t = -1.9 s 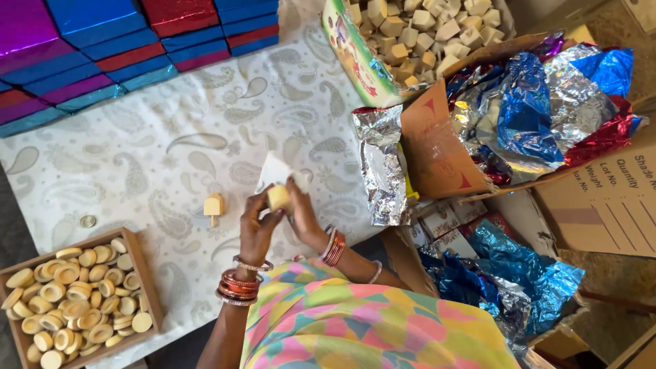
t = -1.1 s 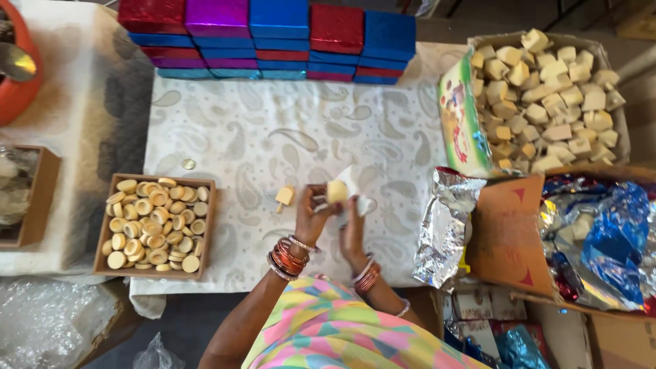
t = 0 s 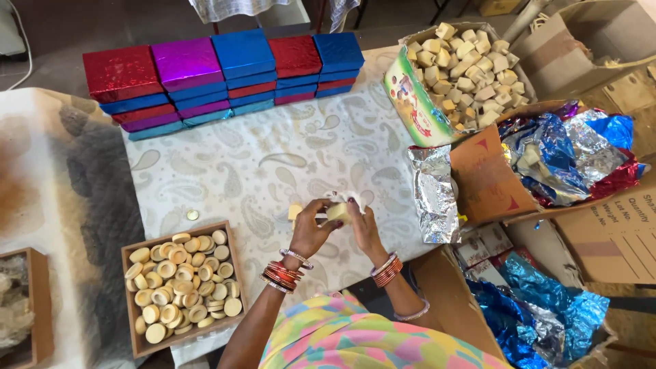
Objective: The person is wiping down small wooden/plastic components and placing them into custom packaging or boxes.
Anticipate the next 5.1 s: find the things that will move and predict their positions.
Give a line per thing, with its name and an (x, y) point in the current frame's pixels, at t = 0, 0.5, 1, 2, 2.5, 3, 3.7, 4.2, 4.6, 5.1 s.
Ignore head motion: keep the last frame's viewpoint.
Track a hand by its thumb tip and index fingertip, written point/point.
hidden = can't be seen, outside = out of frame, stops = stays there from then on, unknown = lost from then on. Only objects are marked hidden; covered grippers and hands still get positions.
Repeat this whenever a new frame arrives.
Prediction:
wooden spinning top (dreidel): (337, 212) (332, 209) (343, 201) (323, 194) (317, 199) (335, 195) (343, 196) (341, 194) (345, 192) (342, 198)
small white cloth: (346, 200) (347, 199) (345, 196) (341, 196) (334, 204) (351, 206) (359, 201) (354, 186) (355, 185) (354, 196)
left hand: (341, 224)/(333, 204) (337, 222)/(323, 201) (346, 210)/(332, 195) (332, 200)/(320, 184) (327, 205)/(312, 191) (342, 203)/(332, 187) (338, 206)/(331, 188) (349, 206)/(334, 183) (351, 205)/(339, 182) (348, 207)/(335, 186)
right hand: (351, 207)/(343, 211) (342, 204)/(338, 209) (342, 187)/(338, 193) (341, 200)/(338, 178) (333, 212)/(322, 191) (349, 211)/(345, 189) (359, 178)/(343, 180) (357, 193)/(345, 178) (360, 194)/(348, 192) (354, 203)/(345, 183)

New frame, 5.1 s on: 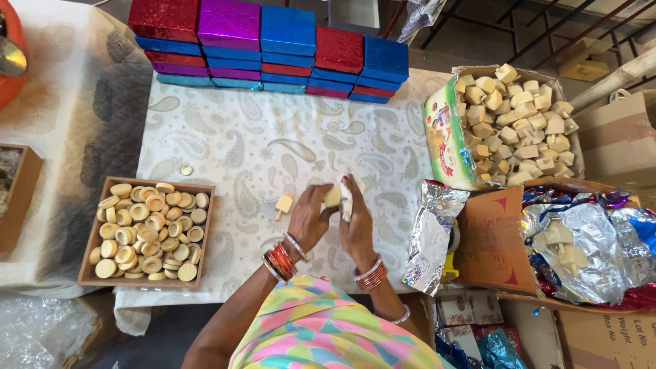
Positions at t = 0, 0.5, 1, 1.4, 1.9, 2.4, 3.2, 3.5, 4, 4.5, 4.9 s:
wooden spinning top (dreidel): (332, 196) (340, 199) (347, 203) (356, 223) (349, 205) (347, 203) (348, 204) (350, 203) (356, 204) (358, 206) (353, 202)
small white cloth: (346, 199) (353, 190) (354, 188) (359, 192) (347, 186) (353, 185) (358, 187) (363, 185) stops
left hand: (335, 207)/(329, 181) (343, 212)/(334, 197) (348, 216)/(336, 198) (351, 233)/(344, 212) (352, 217)/(343, 196) (348, 215)/(340, 194) (345, 217)/(343, 193) (348, 215)/(344, 192) (357, 215)/(351, 193) (359, 219)/(355, 196) (355, 213)/(347, 191)
right hand: (343, 206)/(342, 182) (359, 199)/(343, 193) (371, 200)/(349, 188) (386, 191)/(356, 185) (371, 201)/(353, 193) (367, 202)/(357, 191) (370, 193)/(356, 187) (372, 196)/(362, 190) (377, 191)/(367, 187) (379, 186)/(365, 184) (376, 193)/(366, 190)

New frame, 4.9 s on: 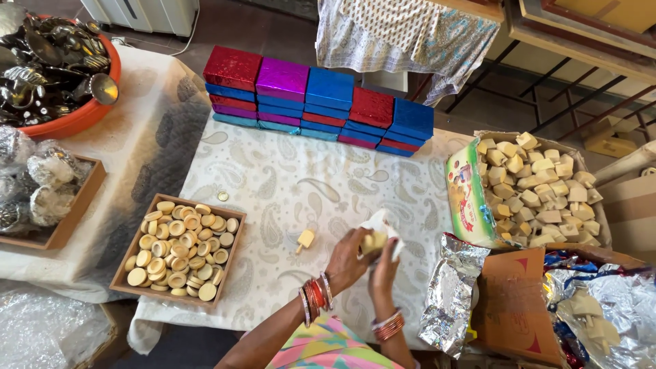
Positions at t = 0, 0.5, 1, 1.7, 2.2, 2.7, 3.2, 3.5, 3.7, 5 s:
wooden spinning top (dreidel): (373, 243) (371, 244) (375, 253) (364, 235) (366, 238) (361, 235) (358, 248) (364, 245) (361, 243) (342, 242)
small white cloth: (383, 229) (381, 229) (384, 234) (377, 243) (380, 233) (374, 243) (378, 248) (377, 244) (375, 251) (376, 259)
left hand: (375, 253)/(368, 231) (370, 253)/(365, 231) (374, 262)/(368, 239) (363, 244)/(363, 230) (366, 249)/(361, 222) (365, 246)/(359, 227) (358, 255)/(359, 242) (364, 255)/(360, 239) (365, 255)/(359, 236) (339, 240)/(340, 233)
right hand: (395, 238)/(385, 235) (396, 241)/(376, 234) (400, 244)/(377, 235) (388, 246)/(372, 236) (388, 246)/(371, 236) (385, 248)/(372, 232) (399, 240)/(382, 226) (389, 246)/(381, 234) (374, 260)/(364, 253) (402, 258)/(384, 249)

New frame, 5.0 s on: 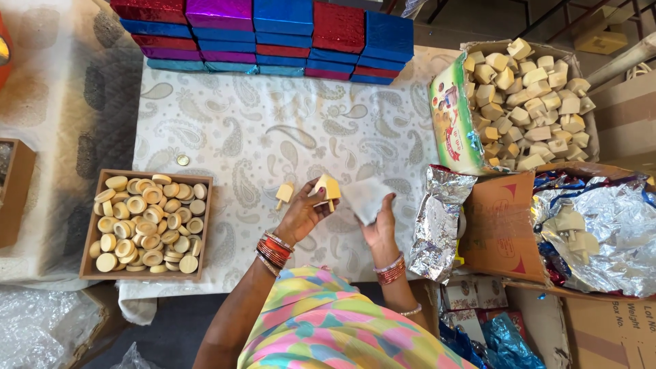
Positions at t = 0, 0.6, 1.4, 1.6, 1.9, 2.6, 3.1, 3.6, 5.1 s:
wooden spinning top (dreidel): (327, 189) (347, 193) (335, 179) (334, 189) (344, 190) (342, 187) (337, 191) (337, 197) (346, 195)
small white cloth: (366, 198) (359, 188) (347, 200) (359, 190) (352, 184) (353, 189) (348, 192) (344, 186) (358, 186)
left hand: (323, 188)/(325, 179) (343, 202)/(340, 182) (339, 191)/(329, 164) (335, 196)/(332, 180) (346, 200)/(341, 182) (344, 200)/(339, 180) (337, 199)/(336, 185) (337, 203)/(339, 189) (341, 201)/(343, 188)
right hand: (392, 193)/(373, 186) (369, 196)/(353, 190) (360, 207)/(343, 195) (382, 186)/(359, 178) (355, 198)/(358, 174) (356, 202)/(355, 180) (350, 205)/(354, 175) (348, 200)/(351, 171) (360, 199)/(350, 197)

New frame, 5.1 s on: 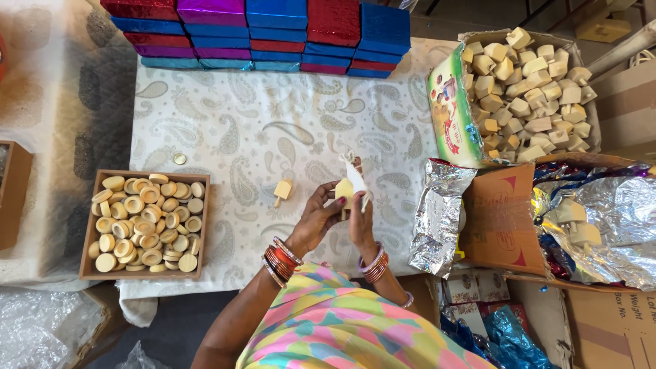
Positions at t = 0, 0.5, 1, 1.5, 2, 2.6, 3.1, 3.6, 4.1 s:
wooden spinning top (dreidel): (344, 192) (346, 193) (342, 193) (334, 187) (336, 184) (330, 174) (329, 175) stops
small white cloth: (357, 181) (357, 182) (350, 182) (343, 183) (345, 188) (330, 200) (330, 203) (327, 203) (335, 204)
left hand: (340, 198)/(342, 184) (340, 199)/(345, 189) (339, 196)/(345, 188) (334, 192)/(341, 184) (337, 190)/(344, 183) (326, 186)/(334, 177) (323, 189)/(322, 169) (324, 187)/(327, 172) (330, 185)/(329, 171)
right hand: (359, 195)/(350, 193) (355, 197)/(349, 190) (352, 202)/(360, 166) (344, 200)/(354, 167) (341, 205)/(352, 172) (326, 218)/(338, 183) (326, 221)/(337, 189) (322, 220)/(333, 187) (330, 224)/(338, 188)

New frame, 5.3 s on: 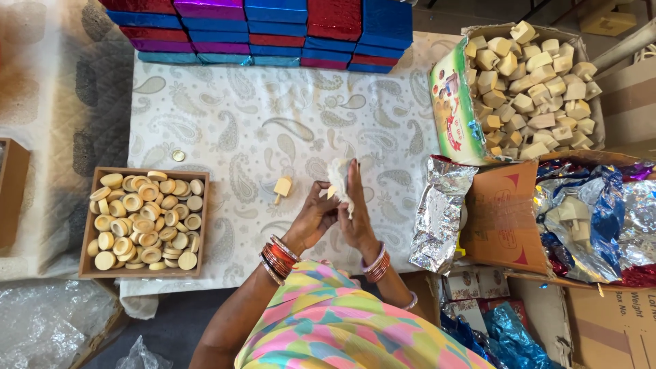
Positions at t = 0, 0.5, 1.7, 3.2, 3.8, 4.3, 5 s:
wooden spinning top (dreidel): (332, 191) (334, 191) (330, 172) (327, 174) (336, 185) (339, 192) (338, 184)
small white cloth: (341, 181) (343, 181) (330, 200) (341, 198) (344, 188) (347, 183) (350, 188)
left hand: (333, 195)/(330, 186) (336, 196)/(333, 186) (326, 181)/(323, 172) (335, 186)/(326, 171) (337, 193)/(333, 179) (341, 195)/(340, 186) (343, 192)/(336, 181)
right hand: (342, 203)/(354, 165) (347, 201)/(355, 164) (325, 222)/(339, 184) (339, 219)/(340, 193) (349, 205)/(354, 168) (361, 195)/(357, 161) (349, 206)/(356, 174)

